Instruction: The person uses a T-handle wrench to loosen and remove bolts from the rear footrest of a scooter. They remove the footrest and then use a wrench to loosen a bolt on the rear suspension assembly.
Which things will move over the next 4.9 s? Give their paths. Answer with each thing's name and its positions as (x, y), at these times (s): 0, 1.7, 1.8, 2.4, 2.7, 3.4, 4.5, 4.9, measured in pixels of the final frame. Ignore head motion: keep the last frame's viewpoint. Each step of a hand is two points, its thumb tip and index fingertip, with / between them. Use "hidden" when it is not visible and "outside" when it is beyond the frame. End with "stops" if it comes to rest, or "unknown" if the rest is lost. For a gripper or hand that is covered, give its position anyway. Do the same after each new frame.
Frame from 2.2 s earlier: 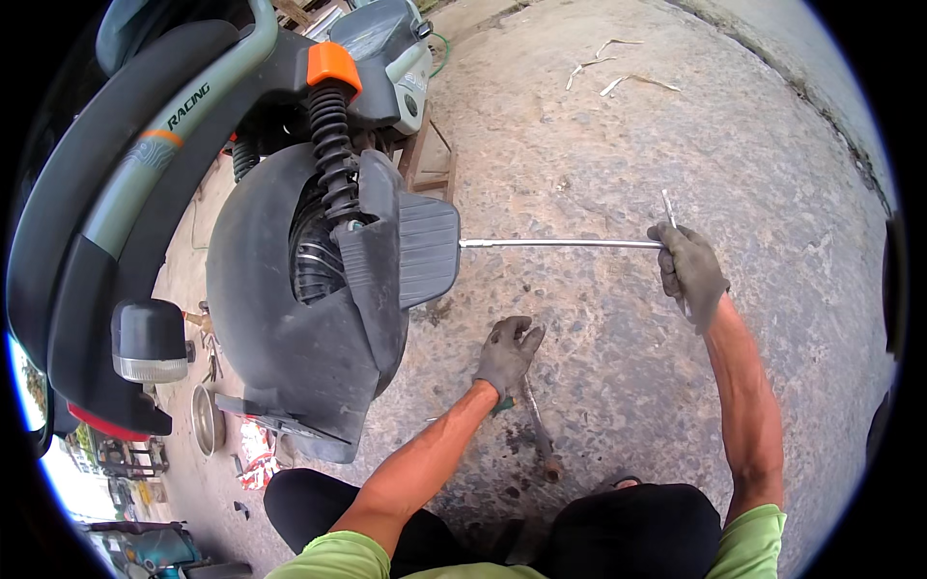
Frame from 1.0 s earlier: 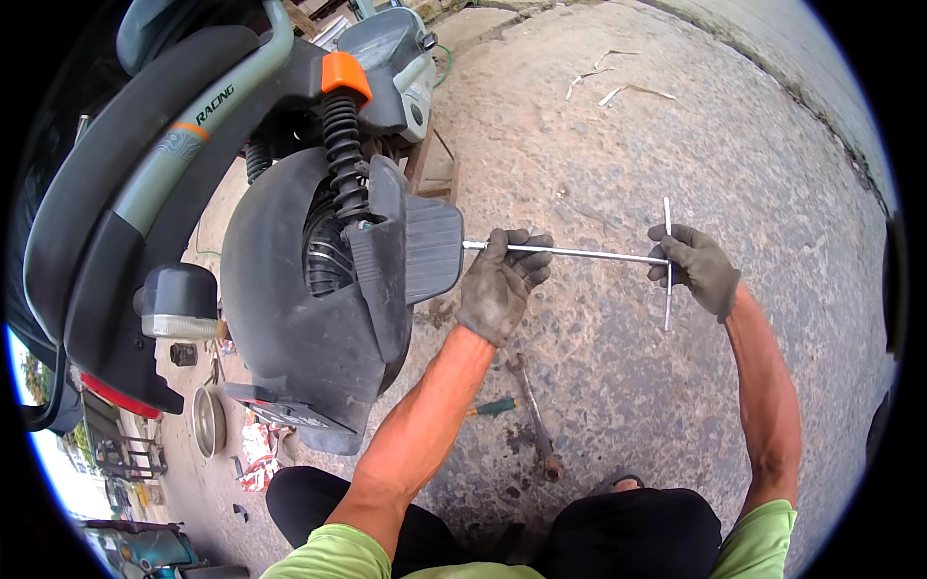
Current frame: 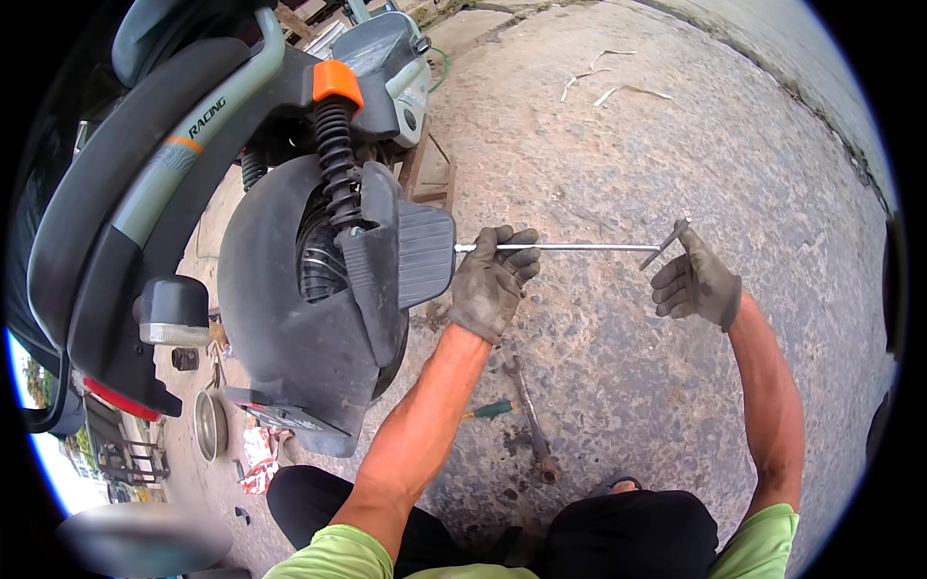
left hand: (482, 231)/(506, 234) (496, 233)/(526, 231) (498, 234)/(527, 232) (495, 229)/(525, 227) (498, 230)/(528, 231) (494, 236)/(526, 235) (489, 237)/(520, 238) (484, 232)/(514, 233)
right hand: (675, 230)/(658, 282) (643, 215)/(643, 213) (645, 221)/(650, 211) (649, 242)/(637, 228) (674, 244)/(669, 223) (646, 230)/(649, 213) (662, 234)/(643, 265) (651, 239)/(645, 238)

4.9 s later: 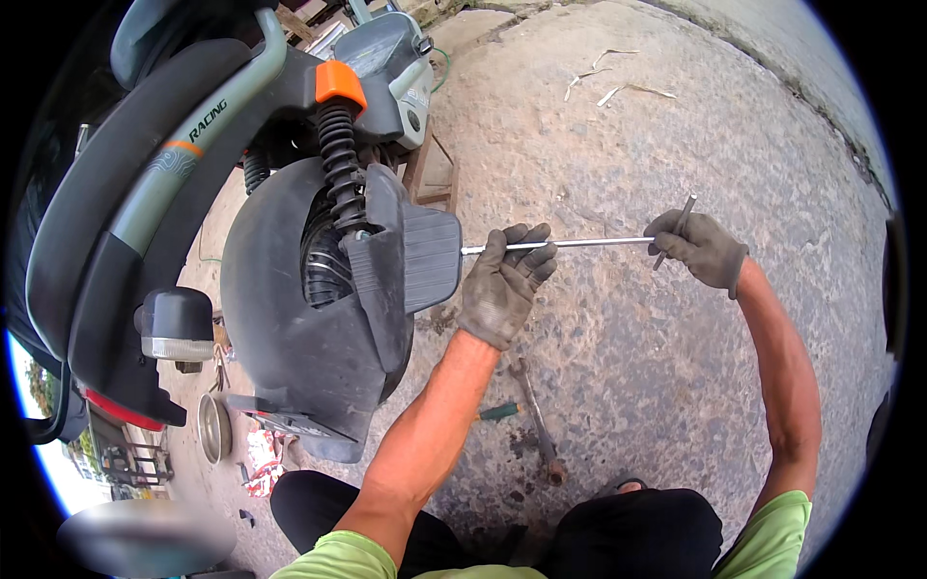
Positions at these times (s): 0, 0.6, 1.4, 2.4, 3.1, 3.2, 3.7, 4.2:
left hand: (490, 233)/(521, 233) (492, 232)/(521, 234) (487, 234)/(515, 232) (486, 237)/(513, 235) (484, 237)/(512, 233) (484, 236)/(511, 234) (482, 239)/(512, 237) (509, 236)/(533, 233)
right hand: (659, 239)/(652, 238) (680, 241)/(669, 263) (654, 254)/(646, 251) (654, 242)/(644, 251) (651, 258)/(647, 234) (660, 255)/(659, 255) (655, 244)/(636, 256) (654, 231)/(643, 235)

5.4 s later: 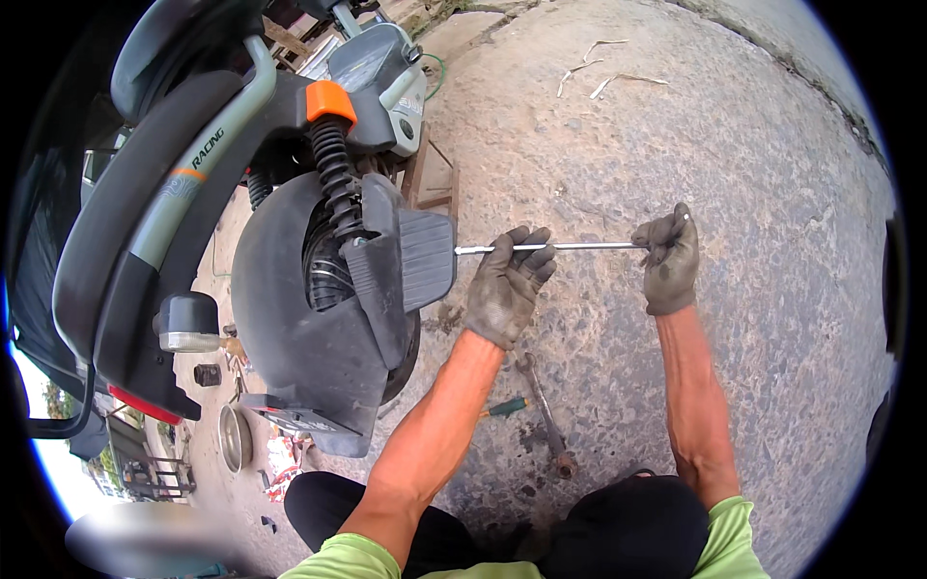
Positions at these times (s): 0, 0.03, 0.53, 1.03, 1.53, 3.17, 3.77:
right hand: (687, 211)/(663, 227) (687, 212)/(662, 227) (656, 219)/(643, 281) (637, 232)/(633, 221) (652, 269)/(638, 255) (651, 247)/(629, 230) (645, 239)/(640, 223)

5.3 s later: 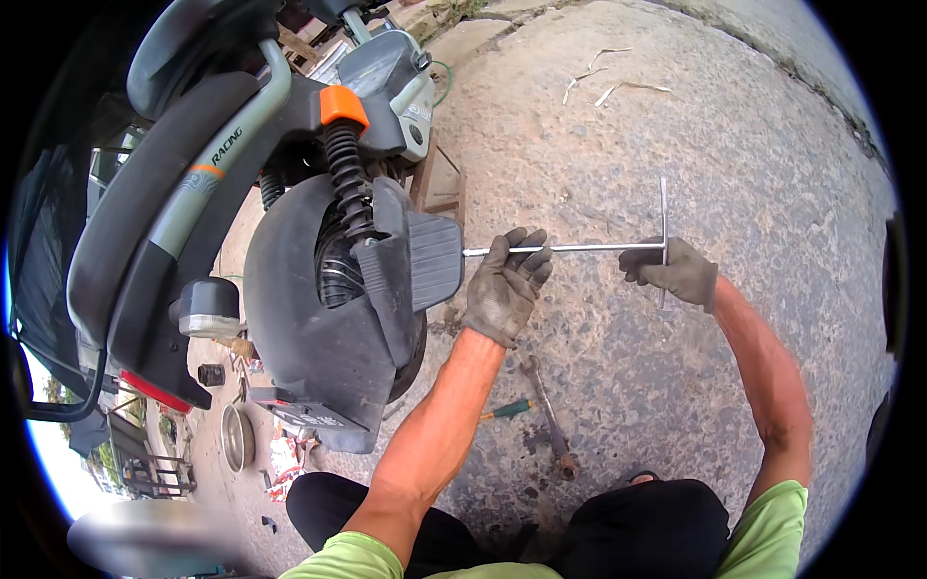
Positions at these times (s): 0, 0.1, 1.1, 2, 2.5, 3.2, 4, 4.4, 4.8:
left hand: (495, 239)/(519, 234) (496, 238)/(521, 233) (494, 238)/(517, 234) (501, 237)/(526, 234) (510, 237)/(536, 235) (514, 238)/(540, 237) (513, 232)/(536, 226) (543, 239)/(571, 249) (676, 184)/(653, 173)
right hand: (645, 273)/(627, 260) (644, 264)/(630, 254) (656, 245)/(644, 229) (651, 256)/(641, 233) (653, 247)/(649, 233) (662, 239)/(635, 250) (648, 197)/(643, 200) (649, 213)/(644, 212) (668, 217)/(651, 205)

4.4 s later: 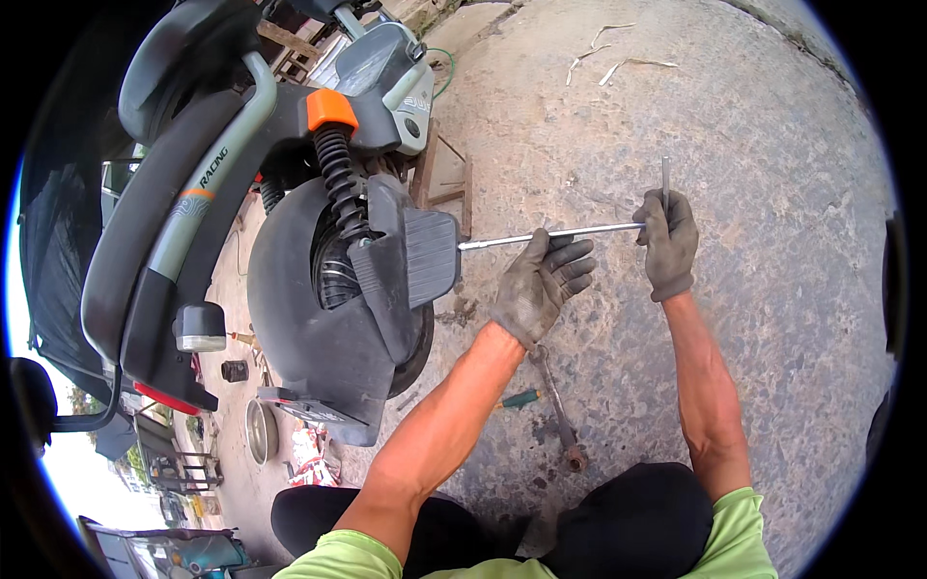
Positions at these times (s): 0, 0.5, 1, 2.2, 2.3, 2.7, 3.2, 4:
left hand: (539, 229)/(569, 239) (675, 169)/(652, 156) (708, 257)/(707, 242) (637, 168)/(650, 157) (635, 158)/(651, 146) (617, 147)/(665, 147) (561, 198)/(605, 196) (522, 243)/(541, 236)
right hand: (650, 199)/(645, 197) (670, 202)/(653, 190) (684, 183)/(667, 188) (683, 270)/(676, 228) (681, 271)/(671, 239) (673, 254)/(653, 241) (658, 216)/(643, 225) (657, 243)/(649, 225)

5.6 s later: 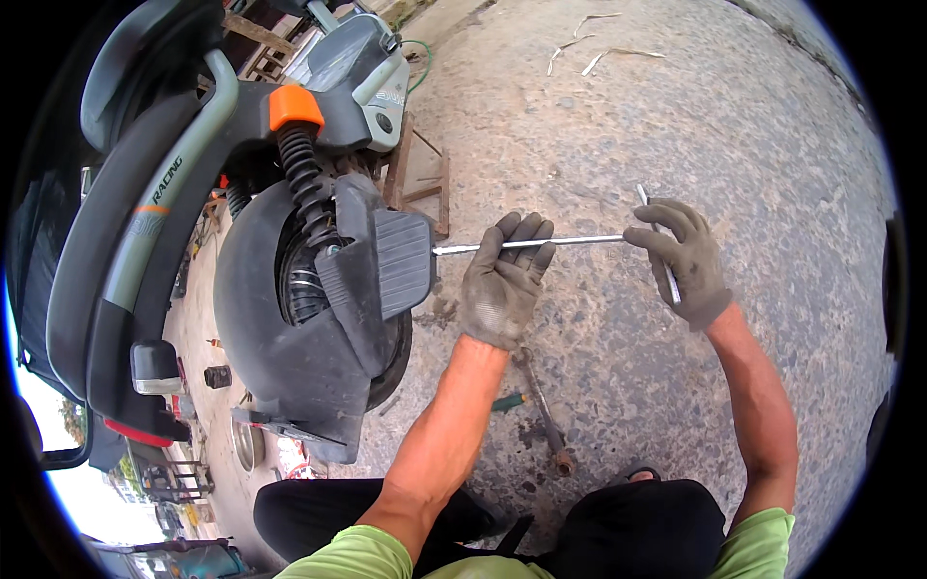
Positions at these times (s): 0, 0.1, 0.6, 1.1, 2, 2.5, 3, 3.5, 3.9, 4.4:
silver T-handle wrench: (547, 242) (552, 240) (555, 242) (552, 243) (596, 289) (616, 321) (622, 320) (625, 336) (629, 336) (633, 335)
dark grey ribbed plastic footrest cover: (378, 272) (378, 272) (378, 272) (378, 272) (378, 272) (380, 263) (535, 257) (568, 280) stops
left hand: (487, 231)/(514, 220) (485, 231)/(513, 220) (476, 226)/(505, 216) (472, 225)/(502, 217) (535, 268)/(561, 267) (396, 281)/(432, 252) (545, 279)/(580, 275) (566, 311)/(580, 321) (530, 341)/(539, 345) (509, 360)/(516, 363)
right hand: (657, 246)/(644, 219) (666, 235)/(656, 210) (670, 234)/(660, 211) (663, 247)/(661, 211) (680, 308)/(670, 292) (676, 330)/(669, 317) (677, 329)/(671, 315) (687, 331)/(689, 314) (671, 334)/(677, 311) (638, 364)/(636, 344)

